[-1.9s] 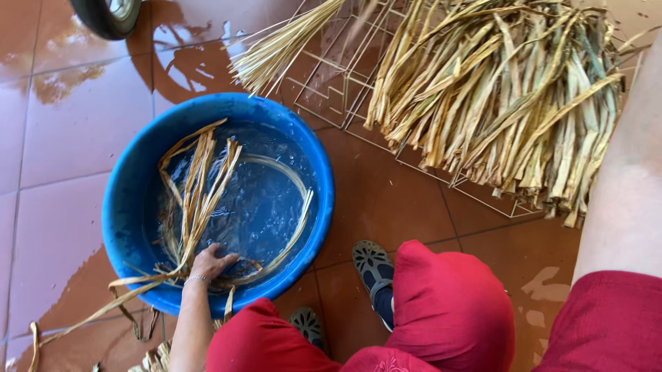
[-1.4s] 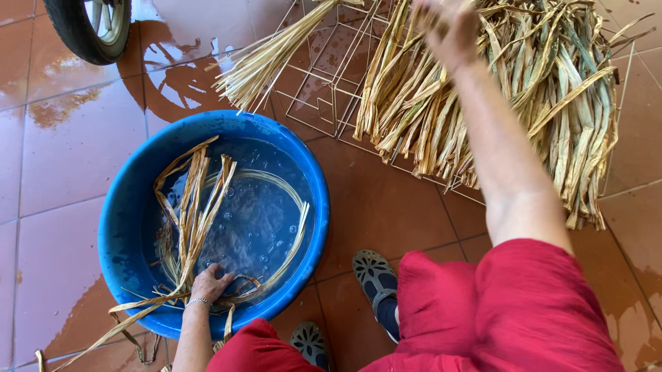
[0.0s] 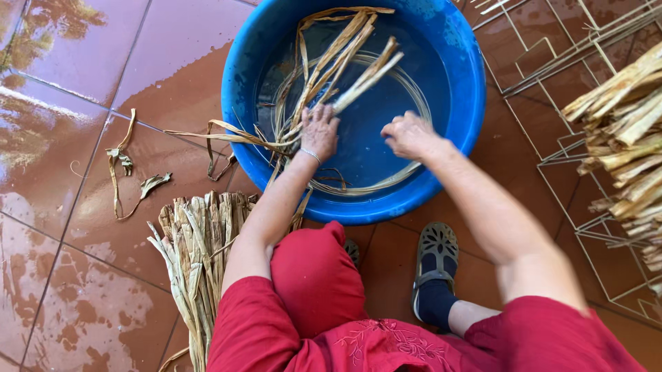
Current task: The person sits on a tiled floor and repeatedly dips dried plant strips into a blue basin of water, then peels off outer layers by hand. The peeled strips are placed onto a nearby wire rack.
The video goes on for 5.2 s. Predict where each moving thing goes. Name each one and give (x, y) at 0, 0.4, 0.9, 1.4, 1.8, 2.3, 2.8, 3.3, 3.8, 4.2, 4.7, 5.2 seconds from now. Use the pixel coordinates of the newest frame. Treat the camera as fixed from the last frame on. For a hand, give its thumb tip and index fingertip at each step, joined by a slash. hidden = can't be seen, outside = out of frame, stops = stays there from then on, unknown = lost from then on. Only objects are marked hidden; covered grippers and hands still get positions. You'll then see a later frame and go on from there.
bundle of long soaked plant strips: (326, 98) (349, 137) (352, 132) (349, 129) (396, 124) (416, 125) (399, 129) (373, 178) (368, 180) (374, 175) (371, 176) (373, 171)
left hand: (336, 137)/(337, 121) (340, 147)/(340, 138) (377, 127)/(377, 132) (387, 118)/(385, 139) (393, 128)/(391, 141) (386, 150)/(380, 153) (324, 160)/(327, 154) (355, 141)/(351, 136) (363, 146)/(362, 137) (377, 130)/(378, 141) (375, 149)/(379, 155) (380, 135)/(384, 148)
right hand: (387, 141)/(384, 136) (396, 103)/(393, 105) (386, 115)/(385, 116) (397, 107)/(380, 112) (448, 68)/(433, 70) unknown

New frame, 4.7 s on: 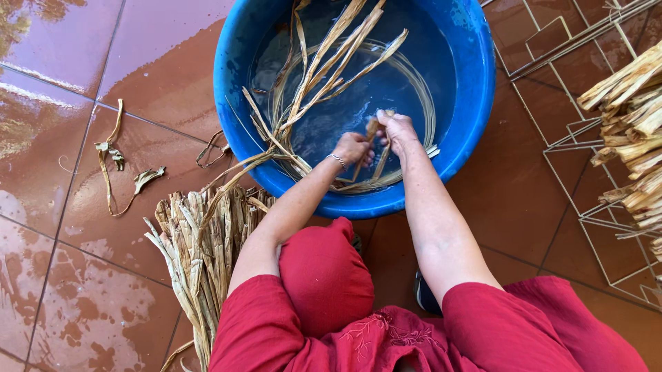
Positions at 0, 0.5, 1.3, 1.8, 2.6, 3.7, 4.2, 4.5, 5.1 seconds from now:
bundle of long soaked plant strips: (372, 165) (376, 160) (407, 112) (435, 97) (370, 158) (367, 160) (368, 155) (370, 153) (390, 131)
left hand: (376, 136)/(379, 142) (381, 122)/(385, 134) (394, 130)/(388, 131) (332, 143)/(330, 146) (354, 133)/(352, 125) (319, 150)/(332, 144) (361, 130)/(356, 113) (374, 115)/(371, 123) (380, 133)/(376, 140)
right hand: (374, 107)/(371, 115) (386, 97)/(380, 105) outside unknown

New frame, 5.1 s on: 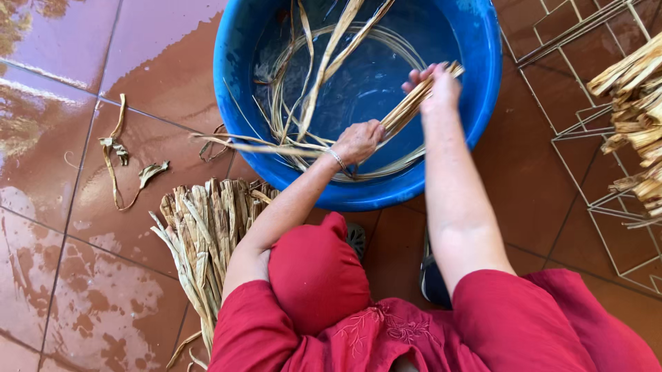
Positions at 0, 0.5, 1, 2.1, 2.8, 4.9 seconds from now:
bundle of long soaked plant strips: (393, 122) (434, 90) (372, 153) (372, 157) (373, 156) (468, 79)
left hand: (383, 124)/(380, 132) (341, 129)/(337, 135) (314, 106)/(318, 89) (322, 111)/(317, 85) (379, 100)/(379, 108) (338, 116)/(338, 123)
right hand: (441, 61)/(430, 65) outside (396, 88)/(397, 93) (390, 94)/(397, 93) (383, 87)/(377, 90) unknown

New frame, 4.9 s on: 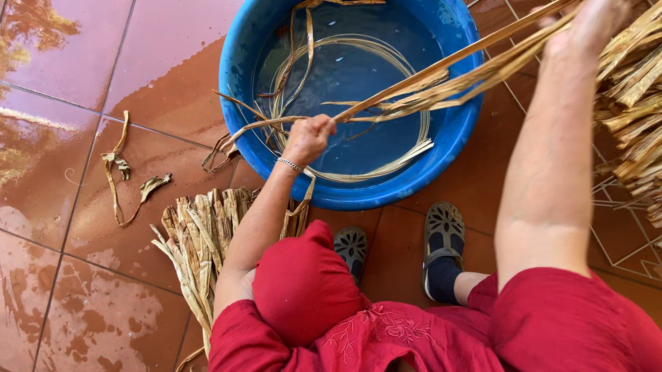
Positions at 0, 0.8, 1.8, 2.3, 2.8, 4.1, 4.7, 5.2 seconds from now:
bundle of long soaked plant strips: (455, 85) (378, 166) (368, 166) (419, 118) (449, 99) (388, 175) (379, 174) (378, 166)
left hand: (335, 124)/(336, 131) (352, 137)/(349, 137) (380, 122)/(379, 133) (378, 140)/(377, 144) (336, 145)/(334, 150) (291, 56)/(291, 47) (305, 137)/(300, 117) (374, 115)/(377, 123)

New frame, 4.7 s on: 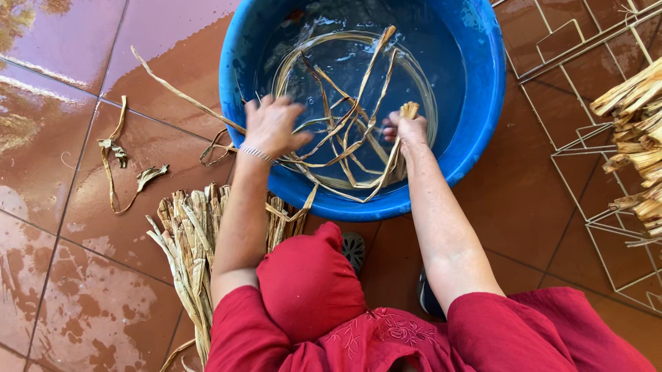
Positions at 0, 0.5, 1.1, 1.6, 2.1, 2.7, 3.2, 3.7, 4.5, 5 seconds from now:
bundle of long soaked plant strips: (383, 176) (383, 168) (383, 164) (367, 156) (445, 106) (386, 156) (384, 161) (378, 155) (379, 175) (361, 165)
left hand: (308, 136)/(304, 114) (382, 115)/(385, 123) (386, 109)/(385, 108) (386, 137)/(383, 143) (355, 154)/(351, 158) (358, 113)/(364, 97) (351, 156)/(354, 150) (337, 167)/(338, 171) (371, 117)/(373, 117) (352, 132)/(353, 141)
right hand: (392, 113)/(393, 112) (413, 99)/(408, 103) (394, 103)/(392, 103) (413, 94)/(412, 99) (542, 27)/(537, 32) (417, 94)/(417, 97) (413, 94)/(414, 98) (404, 90)/(406, 93) (376, 113)/(379, 112) (369, 101)/(364, 108)

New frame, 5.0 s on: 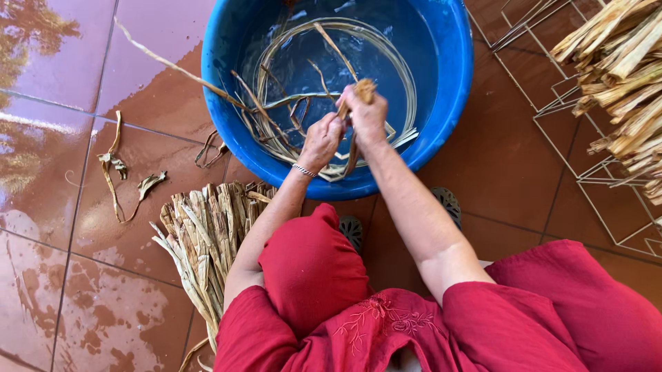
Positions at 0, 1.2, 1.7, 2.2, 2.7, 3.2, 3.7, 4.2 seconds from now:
bundle of long soaked plant strips: (350, 150) hidden hidden (366, 39) (344, 107) (329, 99) (358, 121) (361, 142)
left hand: (337, 119)/(340, 128) (384, 125)/(360, 42) unknown

